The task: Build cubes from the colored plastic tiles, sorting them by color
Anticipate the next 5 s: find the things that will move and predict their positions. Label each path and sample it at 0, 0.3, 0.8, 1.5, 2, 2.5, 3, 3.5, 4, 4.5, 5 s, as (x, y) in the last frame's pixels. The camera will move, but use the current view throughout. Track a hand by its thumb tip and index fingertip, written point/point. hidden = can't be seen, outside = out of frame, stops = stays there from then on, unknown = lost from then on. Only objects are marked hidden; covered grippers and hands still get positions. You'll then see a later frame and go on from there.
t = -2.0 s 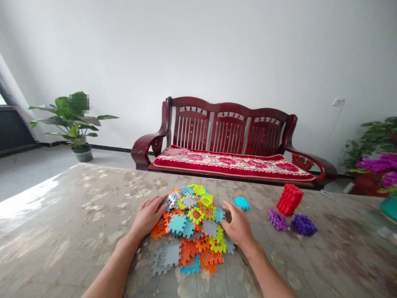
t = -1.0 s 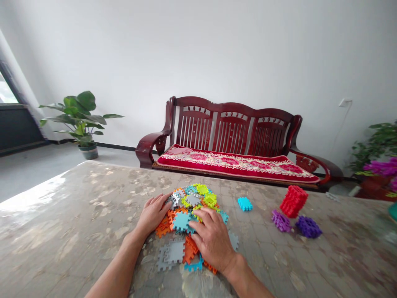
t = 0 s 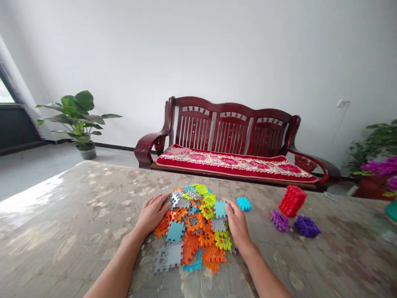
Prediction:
blue frame tile: (193, 263) (193, 263) (191, 267) (211, 226) (220, 214) (220, 215) (241, 203) (244, 202) stops
right hand: (227, 203)/(222, 200) (214, 217)/(212, 219) (193, 275)/(201, 269) (216, 223)/(218, 230) (226, 208)/(226, 215) (219, 221)/(221, 206) (237, 205)/(245, 194) (245, 202)/(252, 194) (240, 205)/(249, 193) (243, 204)/(254, 192) (243, 204)/(253, 193)

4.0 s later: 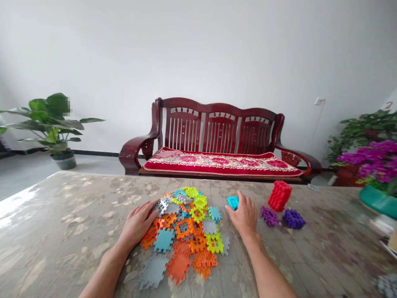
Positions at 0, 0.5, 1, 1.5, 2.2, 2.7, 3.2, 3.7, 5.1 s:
teal solid tile: (215, 214) (215, 214) (215, 214) (220, 222) (230, 236) (231, 246) stops
blue solid tile: hidden hidden hidden hidden hidden hidden (209, 209) (216, 203) hidden
right hand: (231, 205)/(239, 193) (234, 203)/(244, 191) (234, 203)/(243, 192) (195, 189)/(192, 184) (207, 194)/(201, 190) (209, 209)/(203, 196) (208, 203)/(202, 196) (218, 201)/(211, 194) unknown

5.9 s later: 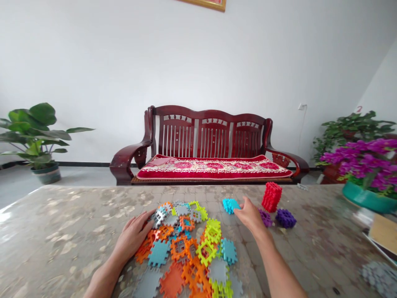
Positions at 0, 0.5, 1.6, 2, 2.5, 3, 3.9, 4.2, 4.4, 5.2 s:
blue frame tile: hidden hidden hidden hidden hidden hidden (182, 224) (183, 226) (181, 228) (181, 236)
right hand: (238, 210)/(242, 197) (229, 204)/(240, 194) (235, 213)/(236, 197) (233, 210)/(237, 197) (215, 224)/(216, 205) outside/(209, 244) (197, 230)/(185, 238) (196, 226)/(186, 230) (192, 230)/(182, 235) (187, 242)/(182, 240)

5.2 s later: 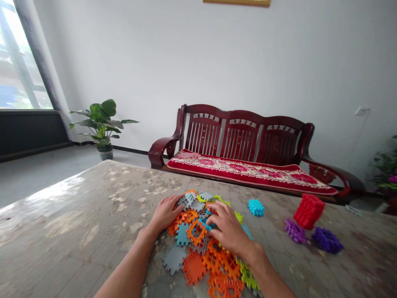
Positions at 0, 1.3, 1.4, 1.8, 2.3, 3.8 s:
blue frame tile: (207, 223) (233, 213) (234, 212) (233, 210) (258, 202) (256, 204)
right hand: (211, 231)/(207, 226) (233, 217)/(234, 204) (234, 216)/(235, 204) (233, 214)/(234, 203) (257, 204)/(266, 197) (252, 209)/(267, 200)

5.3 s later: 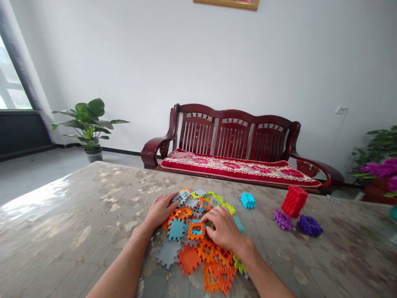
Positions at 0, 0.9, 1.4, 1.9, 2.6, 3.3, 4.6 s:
blue frame tile: (197, 232) (200, 225) (247, 194) (250, 196) stops
orange frame tile: (196, 230) (194, 235) (198, 238) stops
left hand: (177, 201)/(180, 194) (177, 201)/(180, 194) (177, 201)/(179, 194) (177, 202)/(179, 194) (177, 201)/(179, 194) (177, 203)/(180, 195) (170, 206)/(178, 202)
right hand: (210, 226)/(202, 224) (209, 234)/(200, 217) (247, 197)/(249, 190) (250, 199)/(256, 193) (249, 200)/(255, 194) (216, 211)/(211, 205) (229, 206)/(224, 202)

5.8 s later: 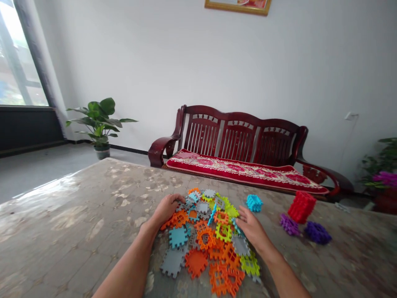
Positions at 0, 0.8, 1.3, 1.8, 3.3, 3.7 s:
gray lattice tile: (188, 203) (188, 206) (173, 201) hidden hidden hidden
left hand: (174, 206)/(183, 204) (185, 210)/(186, 199) (175, 203)/(175, 189) (186, 196)/(190, 194) (172, 200)/(174, 197) (170, 196)/(174, 196)
right hand: (233, 218)/(234, 206) (238, 219)/(233, 213) (238, 218)/(234, 214) (239, 215)/(235, 212) (208, 203)/(197, 200) (198, 198)/(196, 201)

